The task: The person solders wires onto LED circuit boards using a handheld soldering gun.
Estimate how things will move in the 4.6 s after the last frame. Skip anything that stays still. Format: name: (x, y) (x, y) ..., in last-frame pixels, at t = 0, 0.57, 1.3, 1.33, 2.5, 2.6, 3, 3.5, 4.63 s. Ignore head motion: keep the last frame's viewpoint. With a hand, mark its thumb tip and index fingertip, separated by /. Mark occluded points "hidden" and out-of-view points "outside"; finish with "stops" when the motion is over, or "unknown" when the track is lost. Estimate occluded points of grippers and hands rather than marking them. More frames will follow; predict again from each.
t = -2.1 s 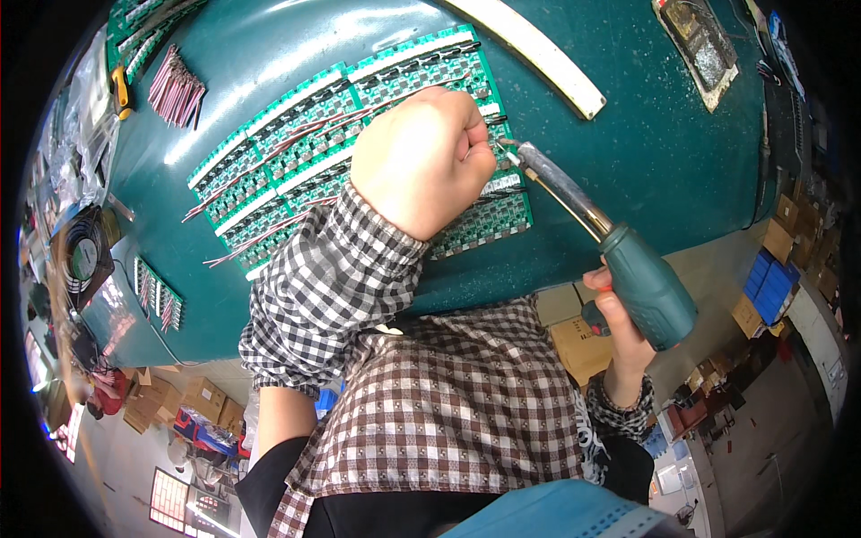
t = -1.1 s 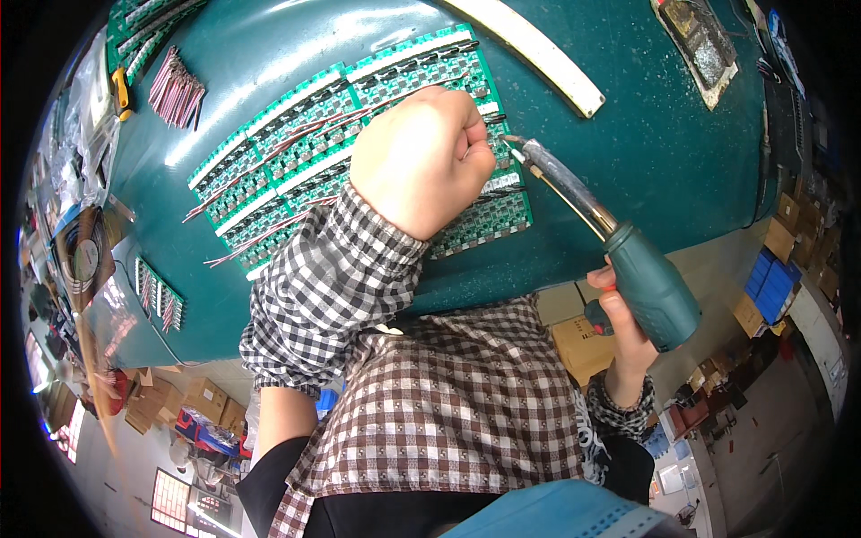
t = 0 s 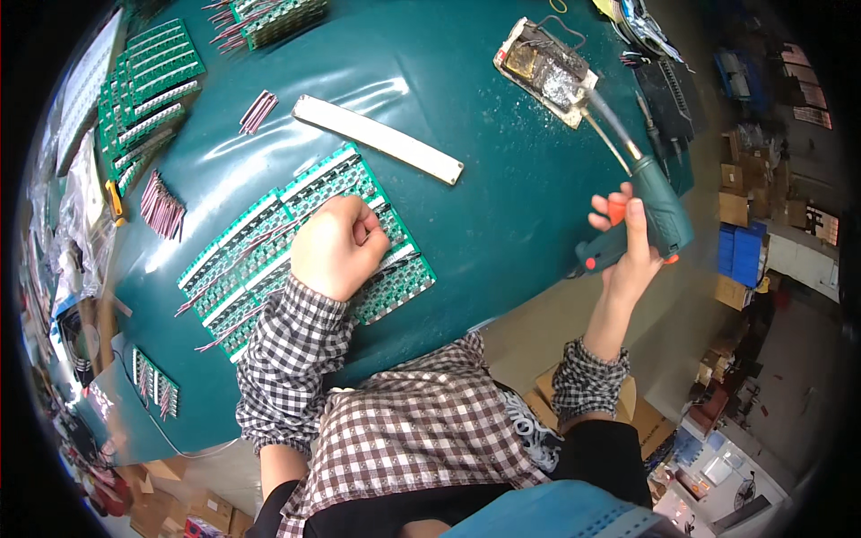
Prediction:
green soldering gun: (659, 208) (614, 250) (596, 250) (596, 250) (574, 277) (589, 274) (564, 280) (549, 286) (547, 297)
left hand: (374, 234)/(367, 232) (378, 230)/(369, 230) (377, 229)/(369, 230) (376, 229)/(369, 230) (383, 212)/(386, 193) (361, 220)/(354, 197) (374, 234)/(370, 229) (379, 232)/(373, 228) (382, 233)/(374, 231)
right hand: (636, 200)/(631, 185) (626, 257)/(584, 250) (614, 251)/(572, 252) (614, 251)/(572, 252) (576, 296)/(542, 276) (585, 293)/(555, 272) (546, 305)/(533, 278) (520, 314)/(518, 285) (501, 334)/(526, 284)

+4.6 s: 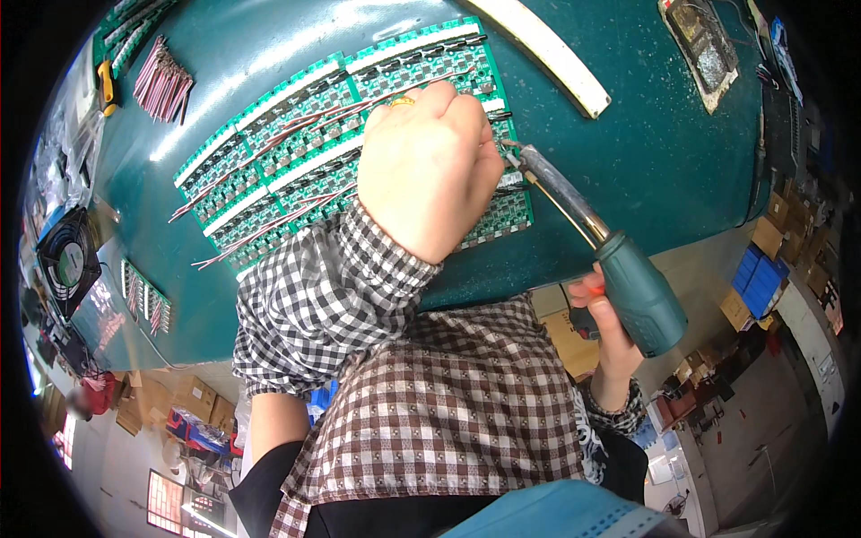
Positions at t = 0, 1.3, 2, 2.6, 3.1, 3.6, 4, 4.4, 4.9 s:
right hand: (574, 304)/(615, 257) (593, 300)/(601, 263) (595, 301)/(605, 264) (608, 299)/(607, 260) (602, 300)/(602, 260) (592, 299)/(599, 261) stops

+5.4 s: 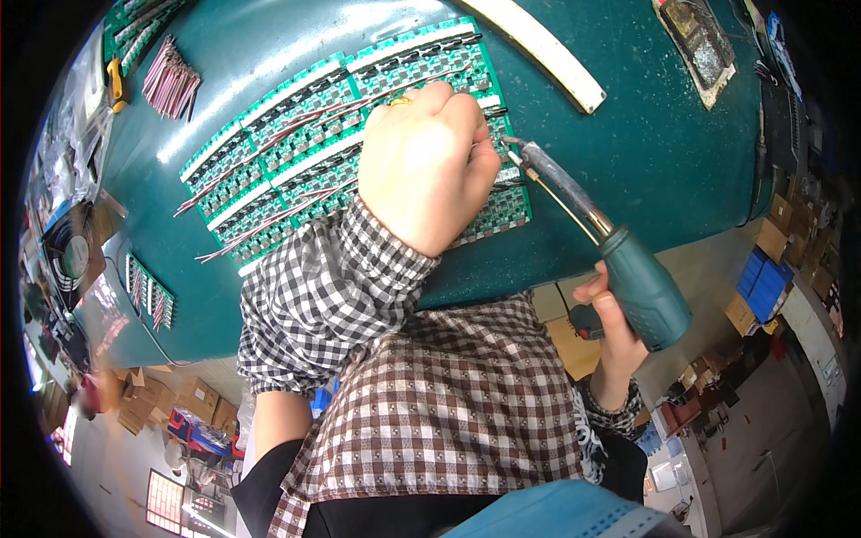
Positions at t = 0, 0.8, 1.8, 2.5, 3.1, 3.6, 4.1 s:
green soldering gun: (638, 277) (640, 278) (636, 277) (632, 275) (630, 276) (637, 277) (680, 232)
left hand: (476, 146)/(470, 140) (477, 147)/(470, 142) (471, 143)/(472, 140) (471, 147)/(467, 143) (473, 149)/(465, 144) (473, 149)/(466, 145) (427, 110)/(406, 65)
right hand: (593, 294)/(602, 261) (595, 294)/(603, 261) (595, 295)/(600, 258) (591, 291)/(599, 257) (588, 293)/(597, 258) (597, 294)/(602, 259) (685, 239)/(648, 215)

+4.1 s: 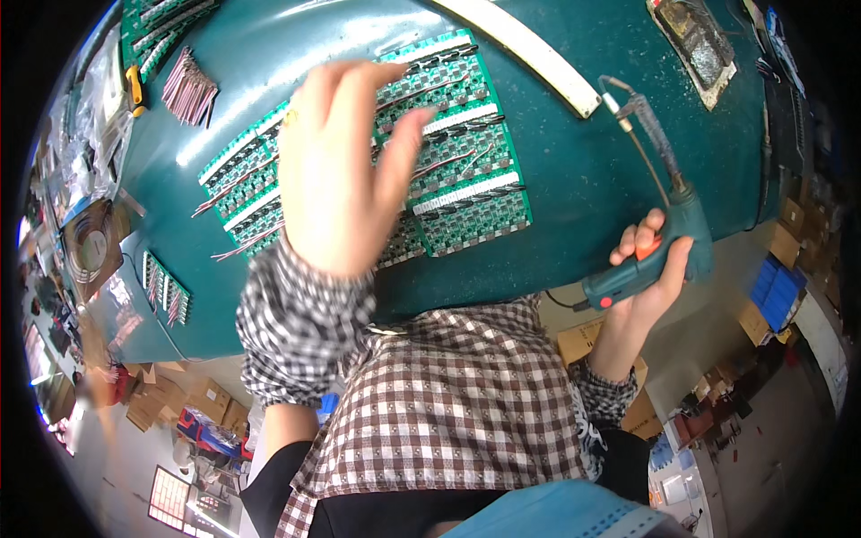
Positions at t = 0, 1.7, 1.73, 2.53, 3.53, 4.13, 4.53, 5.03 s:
green soldering gun: (683, 231) (696, 185) (696, 186) (695, 189) (643, 171) (652, 163) (652, 166) (635, 157)
green LED circuit board panel: (455, 145) (537, 258) (535, 258) (491, 125) (495, 77) (506, 69) (511, 82) (493, 80)
short thin lead wire: (475, 160) (619, 316) (618, 316) hidden hidden hidden hidden hidden
left hand: (425, 118)/(403, 77) (399, 122)/(363, 19) (401, 122)/(365, 19) (484, 60)/(469, 27) outside (465, 1)/outside (466, 11)/outside (439, 2)/outside
right hand: (688, 239)/(650, 216) (696, 191)/(670, 175) (696, 191)/(670, 175) (705, 197)/(675, 171) (644, 178)/(610, 146) (651, 171)/(625, 138) (650, 174)/(615, 142) (628, 167)/(604, 132)

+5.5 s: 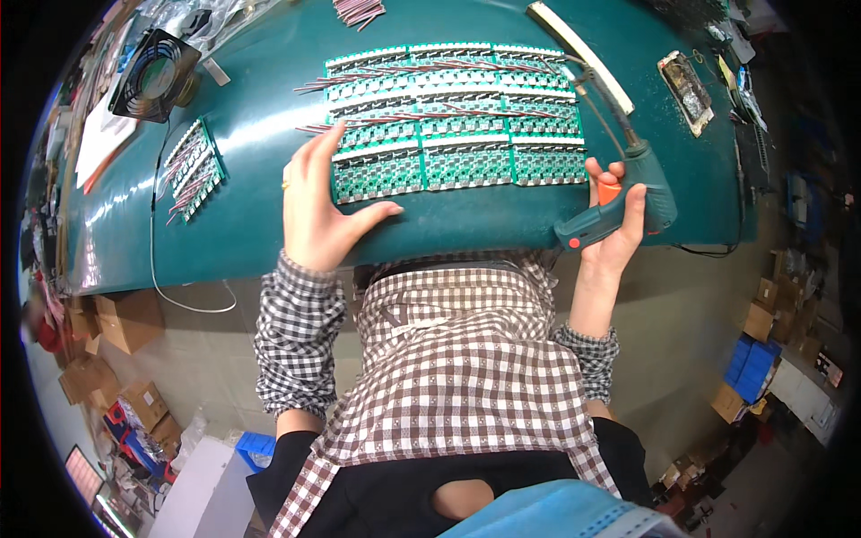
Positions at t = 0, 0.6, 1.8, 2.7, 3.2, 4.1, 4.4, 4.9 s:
green soldering gun: (646, 183) (668, 184) (668, 214) (651, 182) (670, 170) (606, 223) (601, 235) (594, 235)
short pink and black wire: hidden hidden (369, 49) (336, 40) (435, 109) (392, 184) stops
left hand: (389, 205)/(342, 123) (395, 204)/(340, 130) (359, 51)/(350, 48) (320, 17)/(311, 22) (394, 114)/(403, 121) (388, 178)/(382, 177) stops
right hand: (643, 187)/(620, 166) (672, 186)/(645, 162) (674, 223)/(646, 201) (657, 189)/(628, 168) (637, 189)/(619, 141) (592, 247)/(572, 213) (585, 258)/(564, 228) (578, 256)/(559, 230)

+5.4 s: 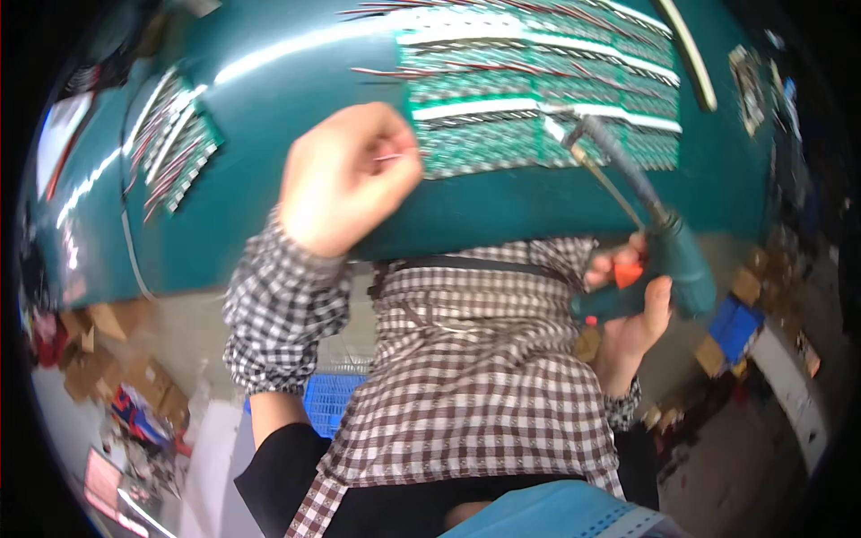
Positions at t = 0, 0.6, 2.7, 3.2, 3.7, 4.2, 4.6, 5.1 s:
green soldering gun: (677, 260) (729, 284) (766, 315) (769, 284) (761, 299) (733, 319) (731, 317) (736, 279)
short pink and black wire: (390, 157) (288, 110) stops
black solder spool: hidden (656, 216) (656, 216) (656, 216) (656, 216) (652, 182) (640, 156) (627, 214)
left hand: (409, 158)/(401, 151) (325, 127)/(323, 118) (629, 156)/(637, 151) (495, 221)/(524, 182) (597, 224)/(615, 203) (601, 190)/(610, 185) (607, 190)/(619, 180) (289, 127)/(274, 110)
right hand: (667, 284)/(636, 231) (735, 300)/(719, 261) (764, 334)/(758, 283) (770, 305)/(755, 253) (762, 318)/(753, 271) (733, 336)/(728, 295) (733, 333)/(727, 292) (736, 302)/(719, 252)

